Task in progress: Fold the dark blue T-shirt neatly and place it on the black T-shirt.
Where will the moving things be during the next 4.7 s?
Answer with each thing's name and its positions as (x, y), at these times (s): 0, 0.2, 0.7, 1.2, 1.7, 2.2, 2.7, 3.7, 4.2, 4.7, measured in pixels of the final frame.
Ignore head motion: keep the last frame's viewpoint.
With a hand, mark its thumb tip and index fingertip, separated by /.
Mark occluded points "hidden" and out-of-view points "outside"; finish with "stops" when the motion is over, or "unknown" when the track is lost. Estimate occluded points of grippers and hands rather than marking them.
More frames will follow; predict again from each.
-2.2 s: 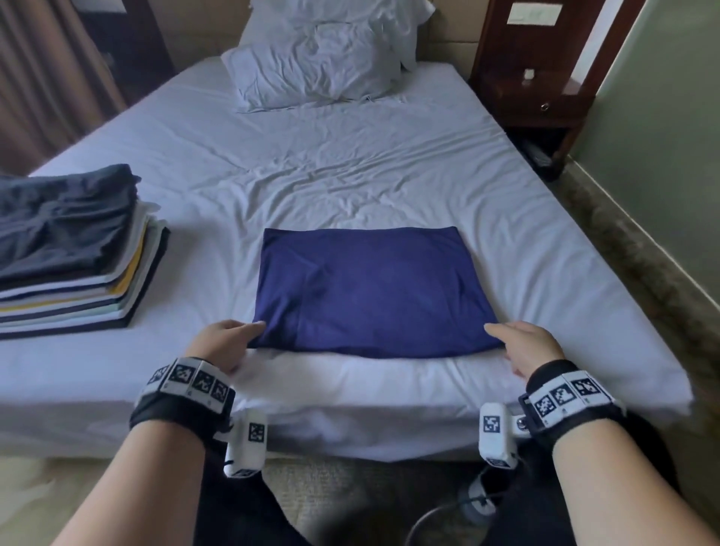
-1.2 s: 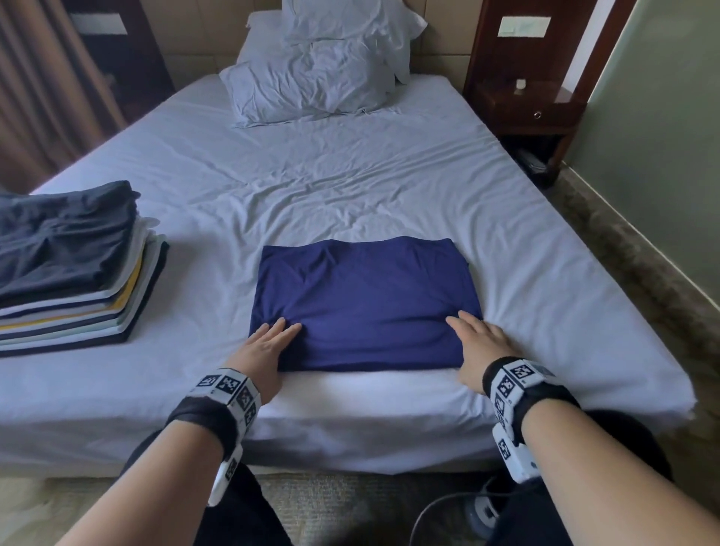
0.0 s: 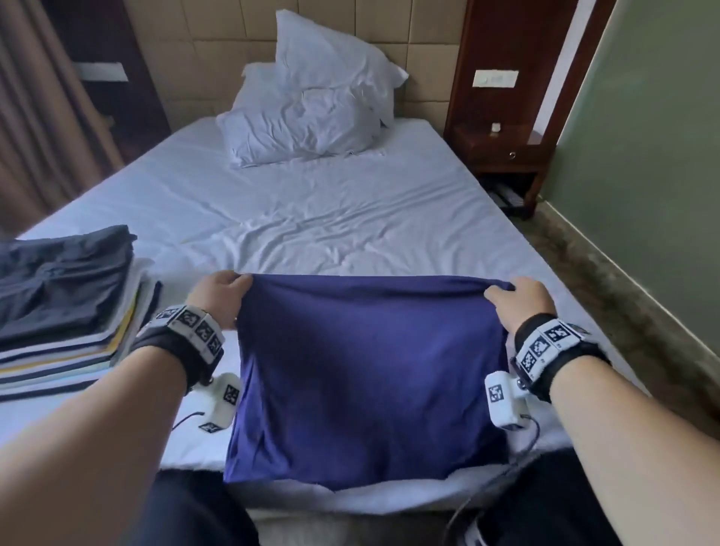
dark blue T-shirt: (371, 377) (370, 381) (370, 382) (369, 379) (371, 382) (371, 380) (370, 377) (384, 380) (385, 377) (311, 375)
left hand: (253, 272)/(252, 286) (265, 291)/(260, 310) (280, 279)/(265, 310) (274, 314)/(284, 306) (278, 303)/(277, 288) (287, 294)/(281, 283) (333, 350)/(322, 326) (367, 387)/(375, 343) (354, 378)/(350, 345) (302, 300)/(308, 334)
right hand: (496, 287)/(503, 300) (481, 302)/(487, 319) (467, 294)/(475, 313) (471, 327)/(458, 318) (464, 302)/(455, 298) (455, 303)/(457, 290) (410, 366)/(426, 334) (475, 346)/(481, 356) (467, 372)/(483, 381) (294, 332)/(304, 336)

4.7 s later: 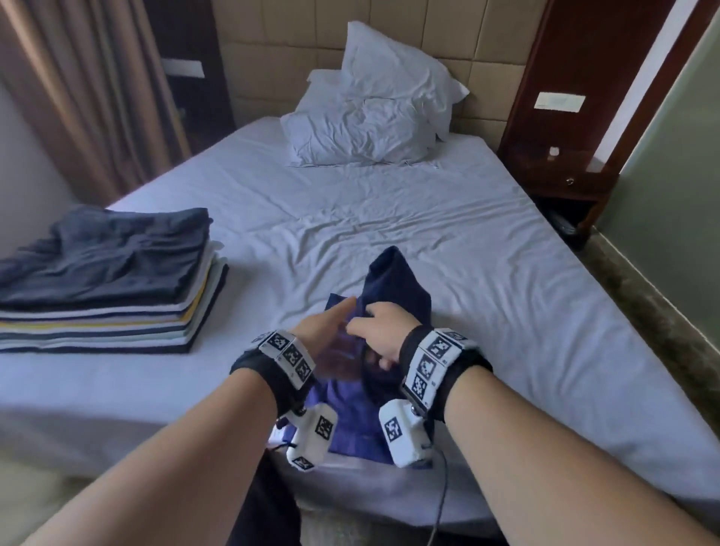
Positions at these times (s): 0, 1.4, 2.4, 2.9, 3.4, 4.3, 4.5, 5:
dark blue T-shirt: (371, 371) (363, 384) (381, 359) (454, 358) (483, 457) (436, 465) (435, 443) (477, 373)
left hand: (370, 297)/(369, 332) (326, 301)/(326, 294) (358, 281)/(356, 269) (403, 287)/(419, 249) (479, 355)/(514, 343) (461, 368)/(453, 317) (440, 388)/(443, 328) (361, 355)/(358, 348)
right hand: (360, 327)/(369, 333) (402, 306)/(400, 296) (447, 278)/(438, 262) (575, 299)/(559, 271) (494, 357)/(514, 330) (457, 352)/(457, 345) (477, 319)/(479, 322) (606, 289)/(602, 293)

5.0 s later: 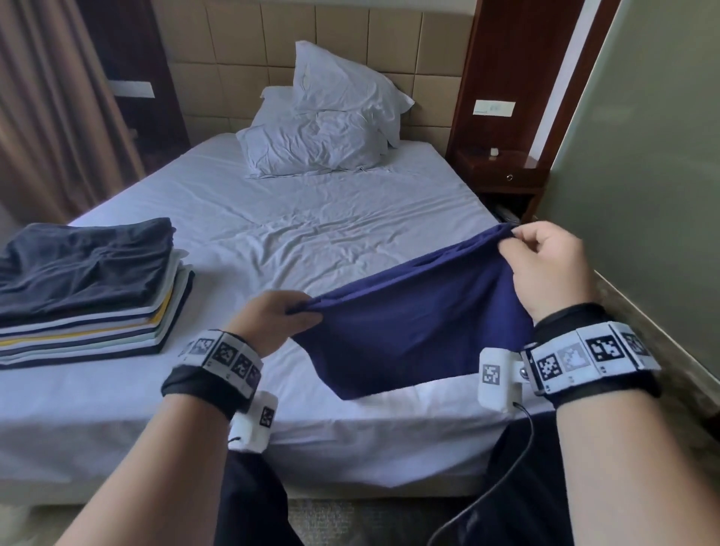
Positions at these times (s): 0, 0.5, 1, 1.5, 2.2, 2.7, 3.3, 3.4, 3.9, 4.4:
dark blue T-shirt: (416, 321) (394, 330) (385, 333) (386, 331) (382, 342) (392, 329) (372, 274) (371, 282) (368, 305) (295, 126)
left hand: (322, 322)/(320, 319) (325, 278)/(317, 281) (332, 309)/(316, 329) (334, 317)/(320, 329) (335, 299)/(333, 298) (332, 294)/(323, 313) (336, 249)/(328, 255) (329, 259)/(322, 258) (331, 263)/(321, 268) (237, 106)/(231, 116)
right hand: (504, 241)/(501, 245) (490, 282)/(491, 281) (399, 337)/(422, 318) (417, 332)/(432, 315) (383, 293)/(381, 293) (460, 311)/(469, 318) (439, 256)/(437, 259) (440, 262)/(443, 264) (411, 292)/(416, 297) (370, 125)/(371, 125)

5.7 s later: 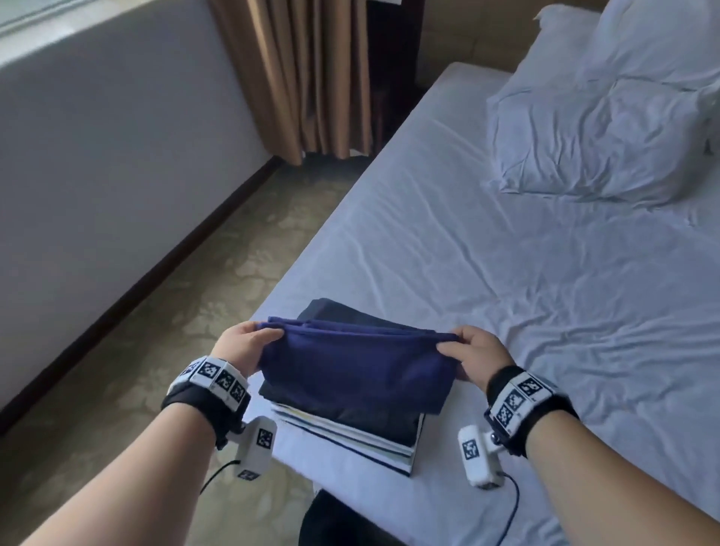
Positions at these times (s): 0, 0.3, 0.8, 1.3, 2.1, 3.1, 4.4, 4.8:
dark blue T-shirt: (358, 364) (359, 380) stops
stack of folded T-shirts: (351, 422) (351, 422) (351, 422) (351, 422) (351, 422) (351, 422) (336, 430) (338, 434)
left hand: (285, 336)/(285, 335) (305, 316)/(299, 322) (312, 326)/(299, 331) (333, 348)/(332, 321) (354, 377)/(353, 335) (360, 361)/(353, 331) (310, 345)/(281, 329) (313, 353)/(294, 331)
right hand: (443, 351)/(445, 349) (420, 347)/(423, 351) (411, 373)/(420, 388) (402, 373)/(402, 355) (369, 360)/(379, 342) (366, 358)/(379, 337) (405, 362)/(446, 375) (386, 382)/(435, 378)

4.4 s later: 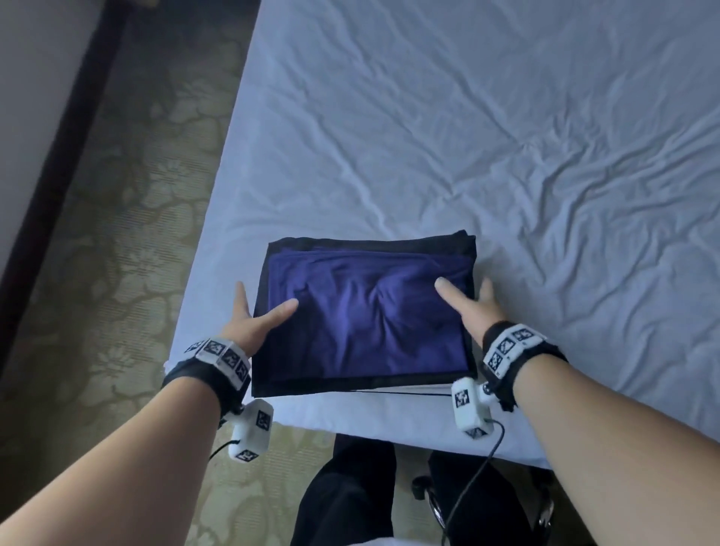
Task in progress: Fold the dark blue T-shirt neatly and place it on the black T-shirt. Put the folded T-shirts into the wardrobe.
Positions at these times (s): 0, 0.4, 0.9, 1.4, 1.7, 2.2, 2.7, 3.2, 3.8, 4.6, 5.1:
dark blue T-shirt: (367, 313) (371, 309) (375, 300) (378, 300) (403, 283) (690, 175) outside outside hidden outside hidden
stack of folded T-shirts: (367, 381) (370, 380) (375, 376) (381, 378) (404, 370) (643, 320) outside outside outside outside outside
left hand: (297, 299)/(241, 280) (305, 305)/(261, 275) (311, 301)/(304, 288) (316, 303)/(280, 272) (342, 277)/(253, 214) (670, 149)/outside unknown
right hand: (439, 275)/(486, 270) (418, 308)/(471, 277) (426, 298)/(459, 273) (435, 299)/(485, 264) (465, 292)/(532, 240) outside unknown

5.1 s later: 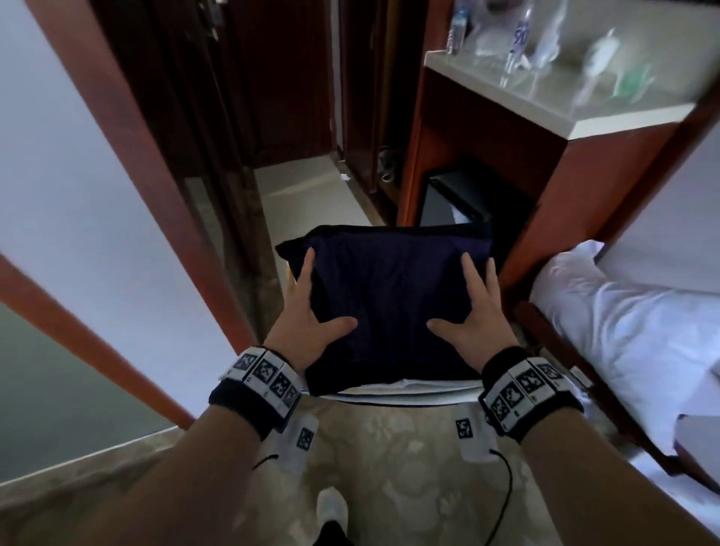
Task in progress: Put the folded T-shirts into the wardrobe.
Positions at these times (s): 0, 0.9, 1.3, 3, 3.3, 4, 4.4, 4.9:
dark blue T-shirt: (394, 302) (404, 100) (359, 41) outside outside outside outside outside
stack of folded T-shirts: (394, 381) (400, 140) (362, 78) outside outside outside outside outside
left hand: (352, 324)/(308, 252) (381, 107)/(363, 71) (340, 50)/(317, 11) outside outside outside outside outside
right hand: (429, 329)/(462, 258) (427, 125)/(447, 95) (383, 59)/(393, 28) outside outside outside outside outside

